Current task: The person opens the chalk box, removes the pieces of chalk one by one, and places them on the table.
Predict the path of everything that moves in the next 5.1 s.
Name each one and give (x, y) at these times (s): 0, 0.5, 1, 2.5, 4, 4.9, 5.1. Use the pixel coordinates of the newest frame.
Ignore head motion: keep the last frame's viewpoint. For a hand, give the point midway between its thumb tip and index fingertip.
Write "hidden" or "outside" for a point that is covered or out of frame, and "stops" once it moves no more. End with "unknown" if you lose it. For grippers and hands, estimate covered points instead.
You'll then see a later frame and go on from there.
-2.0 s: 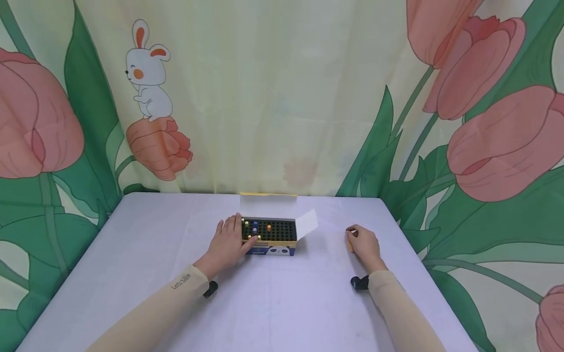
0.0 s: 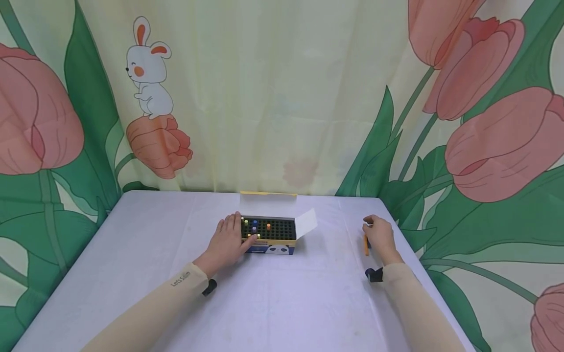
right hand: (368, 223) (339, 193) (293, 211) (267, 237) (260, 234) (260, 227) (262, 222)

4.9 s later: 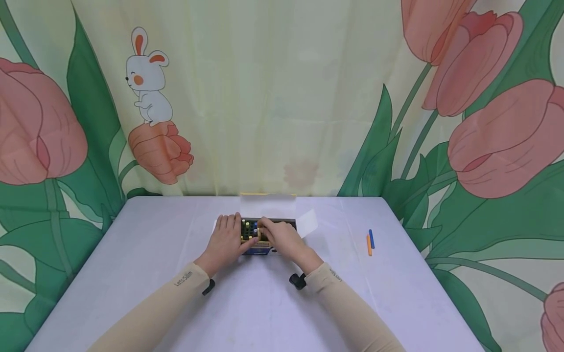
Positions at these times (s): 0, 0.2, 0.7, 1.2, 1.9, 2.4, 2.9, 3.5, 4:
yellow chalk stick: (259, 235) (260, 233) (264, 227) (287, 203) (312, 213) hidden hidden (335, 242) hidden
right hand: (260, 229) (262, 224) (270, 216) (290, 200) (315, 197) (325, 202) (331, 220) (335, 234) (344, 235)

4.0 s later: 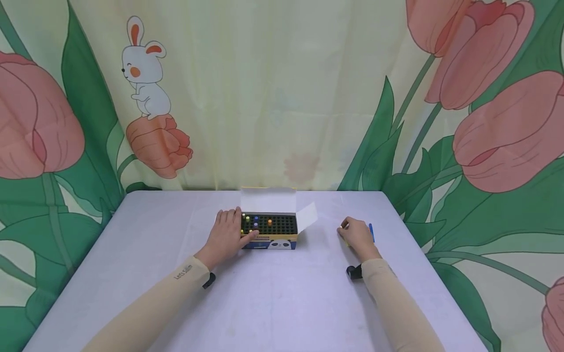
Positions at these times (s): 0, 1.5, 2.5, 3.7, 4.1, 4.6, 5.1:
right hand: (344, 230) (364, 232) (361, 221) (313, 185) (293, 197) (276, 213) (268, 222)

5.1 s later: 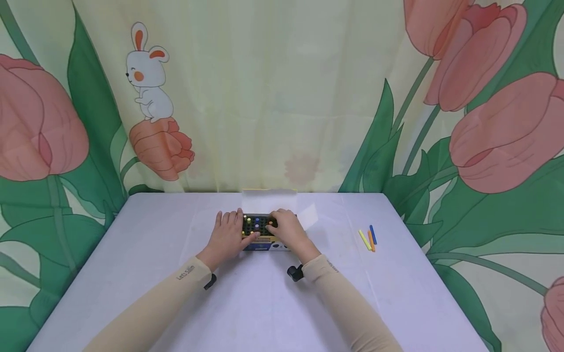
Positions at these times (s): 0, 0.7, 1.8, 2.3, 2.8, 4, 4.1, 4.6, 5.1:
orange chalk stick: (271, 224) (271, 223) (272, 223) (272, 221) (273, 219) (280, 214) (282, 213) (298, 207) (311, 210)
right hand: (269, 224) (268, 224) (272, 224) (271, 220) (273, 214) (282, 203) (284, 202) (300, 194) (314, 194)

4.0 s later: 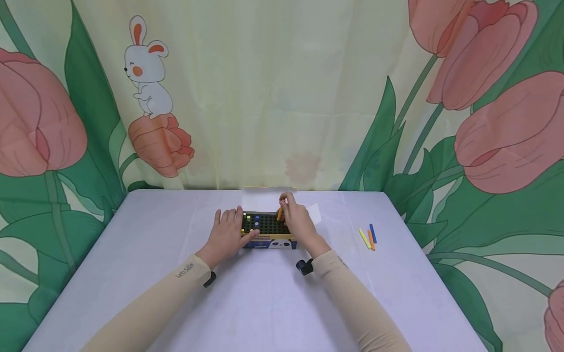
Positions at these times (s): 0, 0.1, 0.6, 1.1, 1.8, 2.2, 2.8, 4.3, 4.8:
orange chalk stick: (280, 212) (282, 211) (298, 206) (312, 209) (325, 218) (329, 223) (344, 237) hidden hidden
right hand: (282, 201) (284, 201) (300, 193) (314, 193) (326, 203) (332, 212) (345, 228) (362, 231) (362, 230)

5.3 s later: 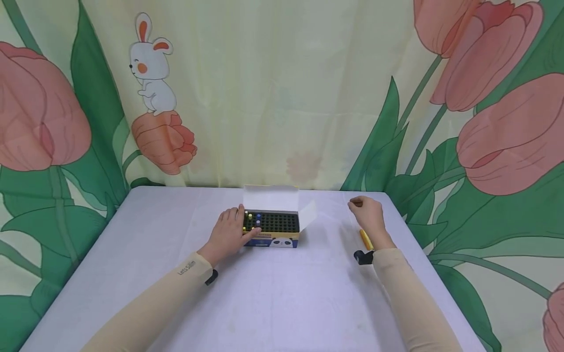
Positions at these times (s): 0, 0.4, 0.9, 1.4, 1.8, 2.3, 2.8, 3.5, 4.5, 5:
right hand: (353, 203) (330, 181) (294, 181) (269, 197) (256, 207) (249, 215) (249, 215) (251, 216) (251, 213) (252, 210)

